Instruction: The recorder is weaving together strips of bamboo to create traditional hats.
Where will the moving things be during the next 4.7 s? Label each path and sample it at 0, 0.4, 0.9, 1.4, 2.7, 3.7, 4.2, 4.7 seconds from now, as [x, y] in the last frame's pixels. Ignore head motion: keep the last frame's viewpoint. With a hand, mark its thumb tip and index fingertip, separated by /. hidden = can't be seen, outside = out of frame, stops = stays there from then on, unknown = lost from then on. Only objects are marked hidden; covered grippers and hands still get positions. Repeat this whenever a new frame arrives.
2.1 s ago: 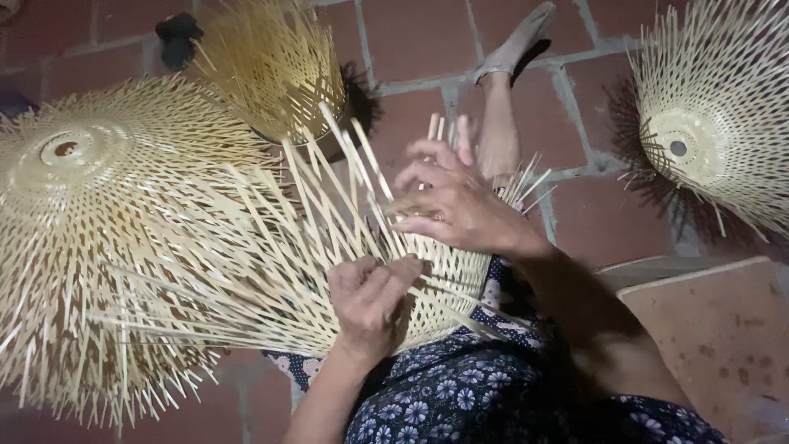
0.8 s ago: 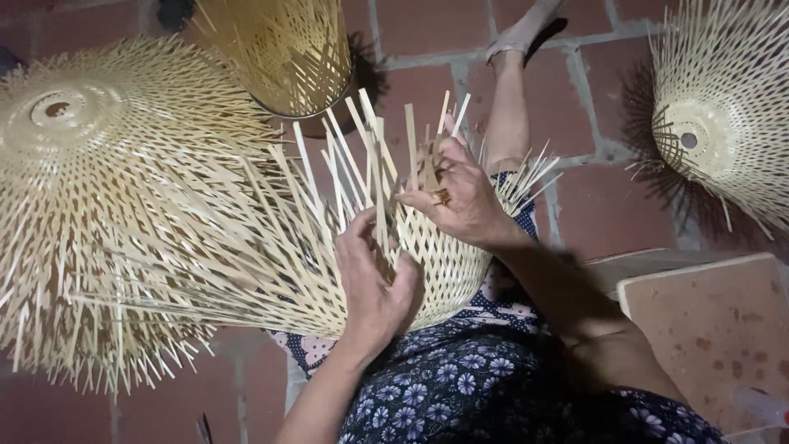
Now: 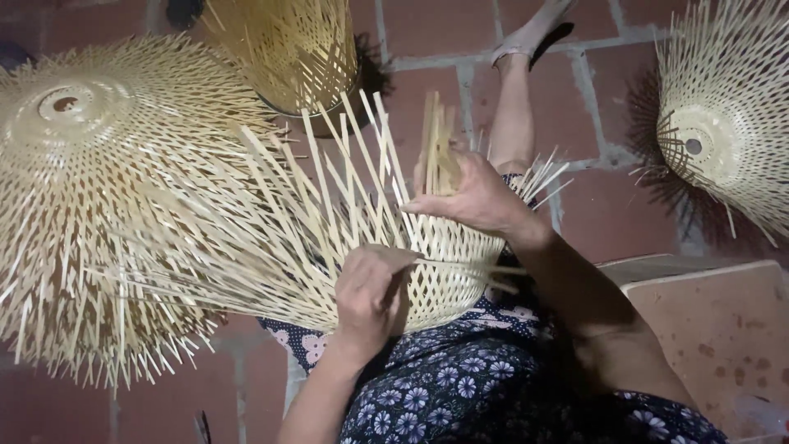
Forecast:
partly woven bamboo hat: [397, 259] [401, 256] [398, 260] [375, 262] [383, 263] [379, 258] [386, 256] [387, 256]
left hand: [417, 260]/[408, 258] [415, 259]/[421, 261] [401, 251]/[394, 242] [371, 323]/[361, 314] [307, 323]/[285, 307] [354, 254]/[343, 247] [370, 257]/[353, 255] [398, 264]/[371, 234]
right hand: [409, 208]/[418, 194] [410, 230]/[412, 214] [398, 208]/[433, 191] [389, 200]/[410, 194] [396, 194]/[417, 188] [394, 197]/[411, 183] [395, 194]/[417, 187] [394, 197]/[393, 174]

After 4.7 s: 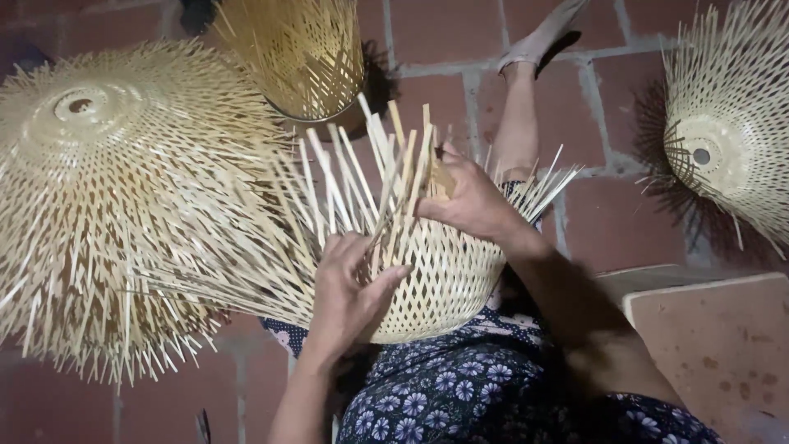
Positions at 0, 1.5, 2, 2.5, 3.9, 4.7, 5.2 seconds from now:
partly woven bamboo hat: [397, 265] [363, 279] [332, 277] [357, 281] [392, 314] [440, 306] [442, 304]
left hand: [407, 273]/[382, 243] [418, 267]/[408, 228] [410, 249]/[407, 218] [435, 246]/[408, 225] [458, 291]/[456, 286] [446, 287]/[438, 282] [437, 286]/[432, 278]

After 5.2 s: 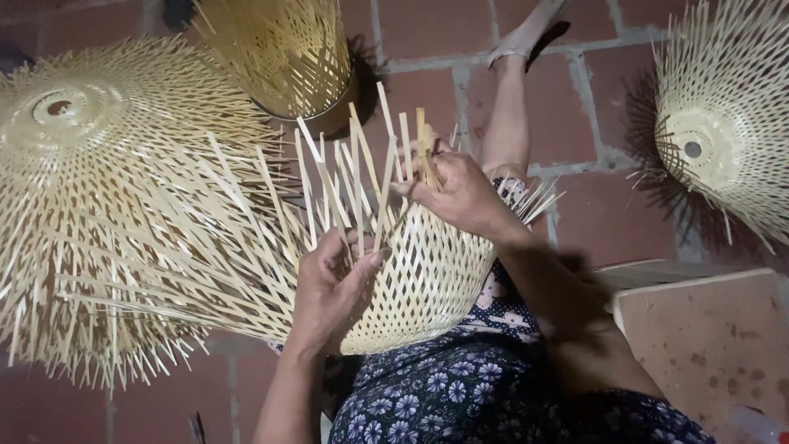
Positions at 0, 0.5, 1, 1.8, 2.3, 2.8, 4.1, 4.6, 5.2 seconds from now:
left hand: [381, 257]/[380, 250] [374, 255]/[370, 248] [389, 259]/[386, 256] [390, 268]/[383, 262] [406, 274]/[399, 262] [382, 263]/[369, 261] [355, 268]/[331, 239] [362, 265]/[330, 223] [383, 269]/[371, 256]
right hand: [397, 187]/[404, 183] [397, 183]/[388, 170] [391, 218]/[396, 200] [381, 220]/[395, 201] [380, 235]/[383, 220] [383, 219]/[402, 204] [388, 184]/[402, 195] [393, 184]/[404, 198] [385, 192]/[385, 188]

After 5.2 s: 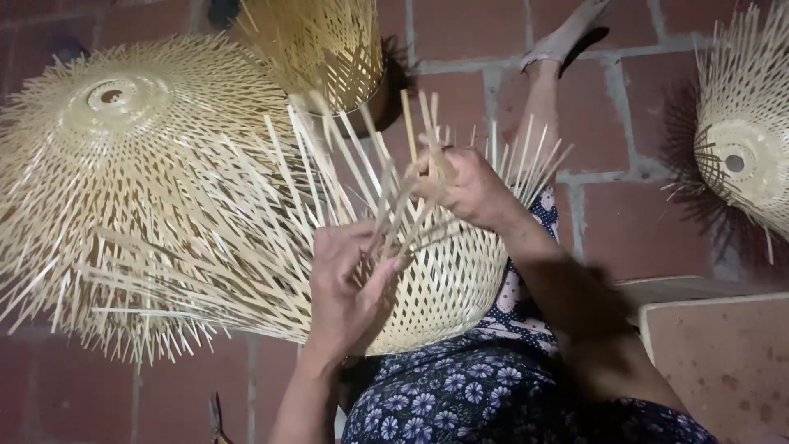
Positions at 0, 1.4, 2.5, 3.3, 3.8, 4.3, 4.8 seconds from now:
left hand: [408, 261]/[397, 248] [415, 257]/[415, 255] [391, 266]/[394, 250] [414, 266]/[407, 258] [403, 261]/[386, 255] [405, 271]/[389, 273] [353, 258]/[323, 231]
right hand: [413, 185]/[413, 181] [410, 224]/[419, 204] [405, 203]/[408, 182] [398, 233]/[404, 220] [402, 204]/[415, 197] [392, 213]/[402, 197] [398, 209]/[411, 199]

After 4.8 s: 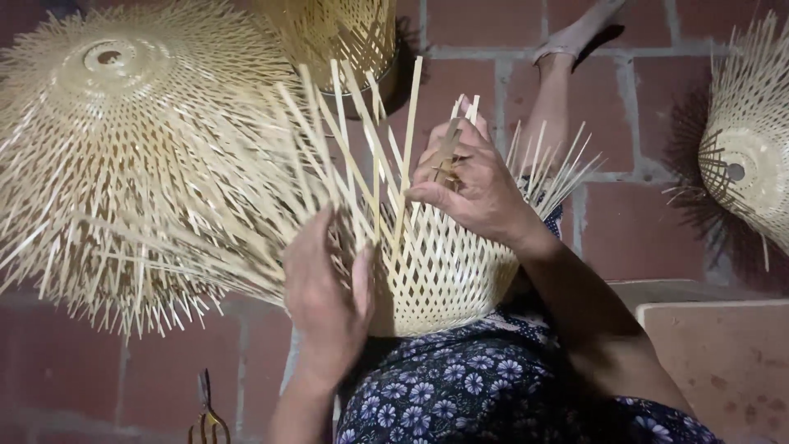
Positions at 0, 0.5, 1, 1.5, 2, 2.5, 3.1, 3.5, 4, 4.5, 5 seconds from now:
left hand: [360, 250]/[332, 221] [370, 251]/[352, 239] [379, 247]/[357, 226] [403, 256]/[384, 239] [427, 264]/[418, 248] [432, 266]/[421, 258] [416, 244]/[395, 236] [411, 230]/[386, 233] [409, 267]/[395, 251] [421, 259]/[417, 255] [409, 255]/[395, 242]
right hand: [409, 201]/[422, 192] [412, 198]/[425, 194] [410, 199]/[420, 192] [415, 188]/[423, 182] [427, 208]/[418, 193] [424, 222]/[425, 212] [408, 198]/[428, 186] [402, 203]/[417, 188] [408, 220]/[401, 185] [413, 223]/[412, 196] [416, 215]/[424, 207]

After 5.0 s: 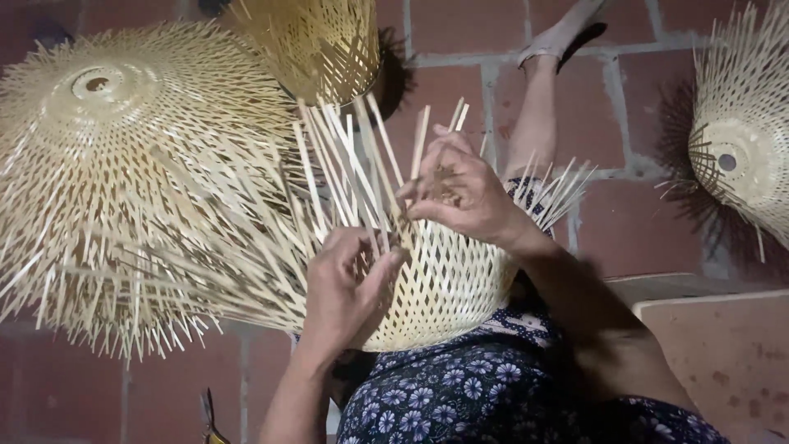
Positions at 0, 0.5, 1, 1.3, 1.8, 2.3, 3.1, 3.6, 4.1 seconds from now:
partly woven bamboo hat: [402, 271] [403, 270] [405, 271] [404, 269] [396, 259] [383, 259] [386, 268] [394, 275] [396, 276]
left hand: [402, 258]/[388, 246] [409, 265]/[413, 261] [415, 266]/[405, 255] [399, 255]/[385, 252] [355, 252]/[336, 229] [347, 247]/[342, 221] [369, 247]/[354, 214] [402, 259]/[399, 248] [390, 257]/[395, 255]
right hand: [407, 219]/[416, 210] [403, 211]/[407, 199] [405, 228]/[407, 216] [398, 218]/[406, 204] [413, 194]/[420, 194] [408, 169]/[412, 178] [393, 183]/[401, 180] [400, 199]/[391, 173] [404, 231]/[404, 219]

